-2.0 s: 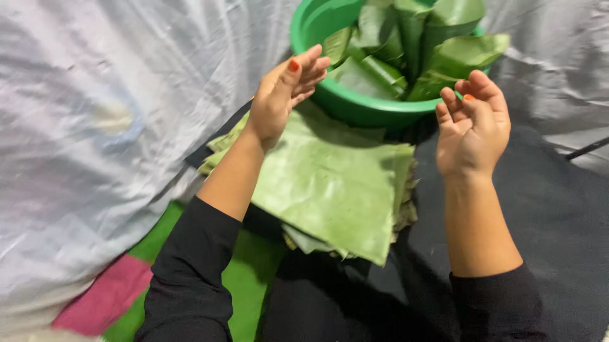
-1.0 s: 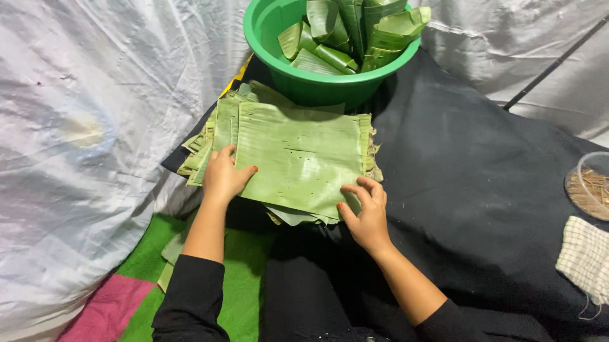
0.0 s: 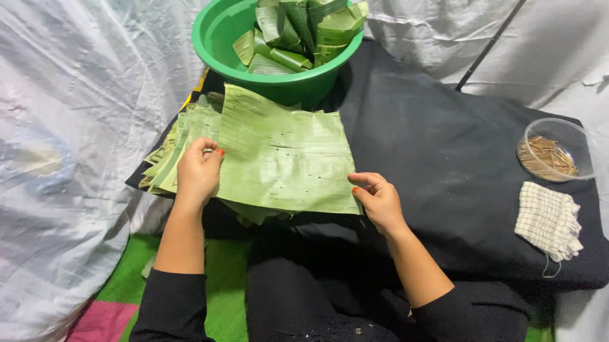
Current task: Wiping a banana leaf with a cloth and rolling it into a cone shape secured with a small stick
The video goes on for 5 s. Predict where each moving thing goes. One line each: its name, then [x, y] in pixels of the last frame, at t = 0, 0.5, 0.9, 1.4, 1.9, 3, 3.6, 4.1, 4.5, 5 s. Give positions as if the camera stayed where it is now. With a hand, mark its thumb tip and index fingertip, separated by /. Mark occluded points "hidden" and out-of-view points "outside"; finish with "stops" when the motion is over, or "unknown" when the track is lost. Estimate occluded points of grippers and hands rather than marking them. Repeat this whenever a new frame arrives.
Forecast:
rectangular banana leaf: [285, 157] [342, 160] [407, 163] [449, 164] [456, 163] [453, 165] stops
white checkered cloth: [548, 220] [548, 220] [548, 220] [548, 220] [548, 220] [555, 224] [498, 185] [430, 170] [480, 184] [435, 167]
left hand: [221, 154]/[220, 152] [270, 154]/[268, 150] [329, 151]/[327, 146] [373, 150]/[375, 145] [383, 155]/[384, 145] [387, 166]/[384, 144] stops
right hand: [353, 193]/[349, 176] [405, 196]/[402, 178] [461, 206]/[461, 187] [505, 210]/[505, 192] [514, 210]/[513, 195] [529, 220]/[549, 208] [490, 189]/[497, 175] [412, 185]/[423, 162] [460, 193]/[477, 174] [415, 179]/[428, 160]

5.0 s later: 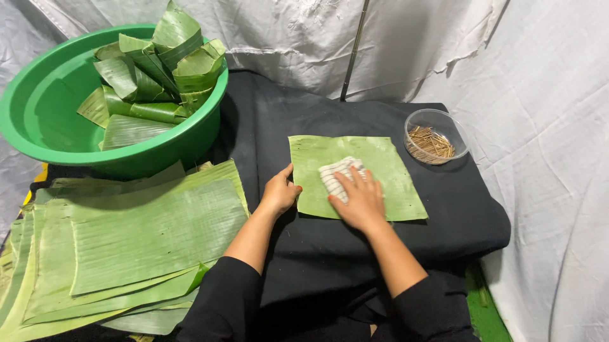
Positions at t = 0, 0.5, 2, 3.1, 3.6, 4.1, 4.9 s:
white checkered cloth: [344, 180] [357, 172] [373, 152] [365, 146] [346, 151] [337, 161] [327, 173]
right hand: [331, 198]/[336, 175] [344, 187]/[349, 167] [358, 162]/[367, 145] [349, 155]/[359, 138] [329, 164]/[337, 146] [326, 177]/[331, 156] [313, 191]/[317, 171]

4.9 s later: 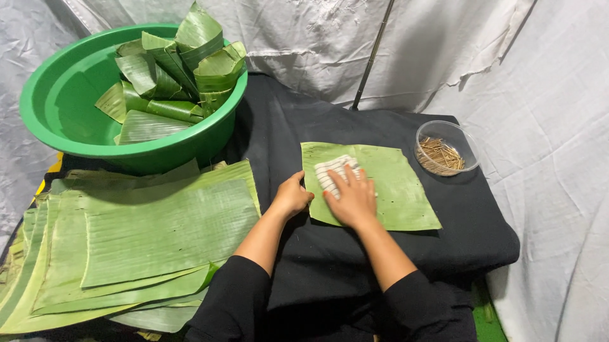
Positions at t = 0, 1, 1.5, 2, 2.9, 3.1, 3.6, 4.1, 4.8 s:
white checkered cloth: [340, 176] [387, 178] [342, 183] [397, 187] [363, 195] [363, 195] [363, 195] [361, 192] [317, 188]
left hand: [315, 198]/[303, 175] [314, 199]/[304, 175] [314, 200]/[303, 176] [314, 199]/[304, 175] [315, 199]/[305, 175] [316, 199]/[305, 176] [317, 182]/[304, 163] [400, 206]/[385, 188] [352, 199]/[340, 182]
right hand: [325, 193]/[329, 173] [370, 191]/[379, 172] [333, 204]/[334, 180] [385, 203]/[392, 182] [399, 197]/[400, 186] [405, 206]/[402, 190] stops

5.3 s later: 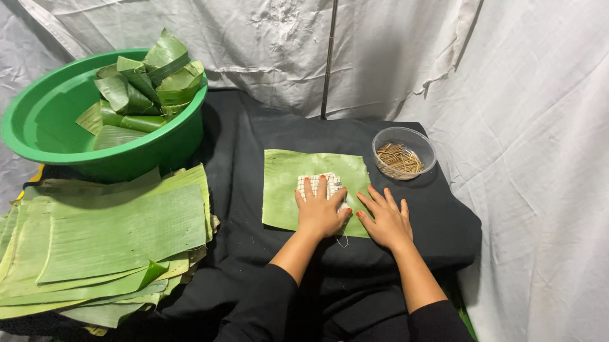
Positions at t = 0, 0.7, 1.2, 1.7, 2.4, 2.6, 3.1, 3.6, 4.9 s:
white checkered cloth: [322, 193] [299, 191] [310, 175] [276, 167] [281, 167] [276, 168] [310, 182] [279, 179] [299, 187]
left hand: [349, 209]/[343, 192] [330, 204]/[321, 186] [335, 191]/[329, 174] [303, 179]/[297, 164] [309, 180]/[303, 165] [303, 180]/[296, 165] [337, 199]/[332, 183] [307, 190]/[299, 175] [329, 199]/[319, 182]

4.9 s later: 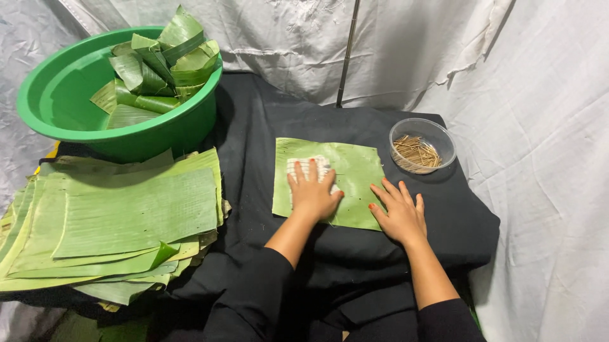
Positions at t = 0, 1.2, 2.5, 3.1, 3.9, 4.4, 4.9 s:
white checkered cloth: [311, 177] [320, 182] [330, 169] [284, 153] [310, 172] [274, 174] [260, 170]
left hand: [342, 191]/[332, 173] [351, 202]/[344, 182] [358, 188]/[352, 169] [312, 166]/[304, 151] [337, 191]/[331, 172] [297, 191]/[294, 172] [285, 190]/[282, 175]
right hand: [373, 205]/[372, 188] [371, 205]/[371, 188] [371, 207]/[370, 190] [372, 207]/[370, 190] [371, 205]/[369, 188] [375, 205]/[372, 188] [388, 204]/[384, 186]

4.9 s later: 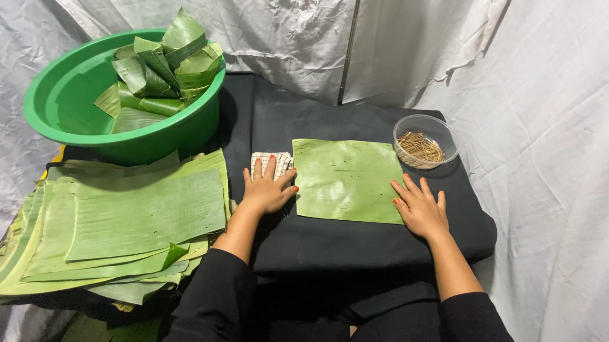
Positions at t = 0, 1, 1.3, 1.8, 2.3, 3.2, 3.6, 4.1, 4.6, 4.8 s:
rectangular banana leaf: [349, 180] [348, 173] [349, 169] [360, 177] [366, 195] [342, 174] [340, 174] [348, 173] stops
left hand: [296, 188]/[291, 173] [297, 194]/[301, 193] [294, 188]/[299, 184] [297, 174]/[300, 173] [298, 157]/[302, 153] [292, 150]/[291, 149] [293, 149]/[290, 141] [295, 174]/[281, 157] [301, 193]/[288, 160] [294, 195]/[289, 160]
right hand: [397, 200]/[393, 182] [381, 230]/[384, 191] [403, 204]/[402, 196] [433, 187]/[433, 186] [446, 163]/[447, 163] [388, 140]/[393, 138] [383, 170]/[380, 157] [384, 192]/[384, 175] [375, 189]/[389, 170] [376, 189]/[389, 170]

